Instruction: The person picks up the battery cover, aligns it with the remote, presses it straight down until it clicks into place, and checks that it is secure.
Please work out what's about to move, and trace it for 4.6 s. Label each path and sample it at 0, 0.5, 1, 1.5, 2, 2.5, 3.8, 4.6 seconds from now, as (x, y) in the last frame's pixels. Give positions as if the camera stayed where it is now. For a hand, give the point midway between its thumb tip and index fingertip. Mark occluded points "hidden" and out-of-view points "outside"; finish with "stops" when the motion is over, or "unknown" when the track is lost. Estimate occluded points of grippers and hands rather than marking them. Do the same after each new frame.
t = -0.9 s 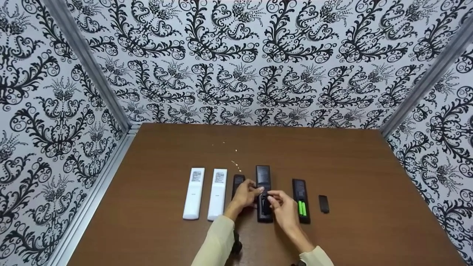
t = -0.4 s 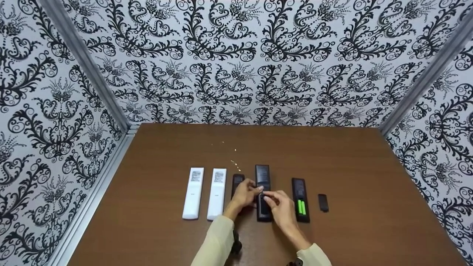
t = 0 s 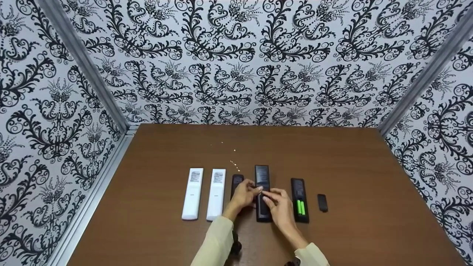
left hand: (261, 189) (261, 189) (260, 190) (261, 189) (260, 190) (261, 192) (276, 188) (304, 198)
right hand: (265, 196) (268, 194) (268, 196) (268, 196) (268, 196) (268, 196) (295, 204) (325, 207)

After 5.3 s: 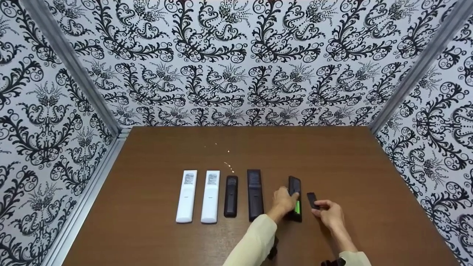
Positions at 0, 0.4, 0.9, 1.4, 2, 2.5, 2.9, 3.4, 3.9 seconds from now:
small black battery cover: (313, 200) (313, 200) (313, 199) (307, 202) (298, 206) (295, 205) stops
right hand: (315, 209) (314, 209) (316, 202) (310, 202) (301, 199) (296, 199) (295, 198) (296, 197) (297, 195)

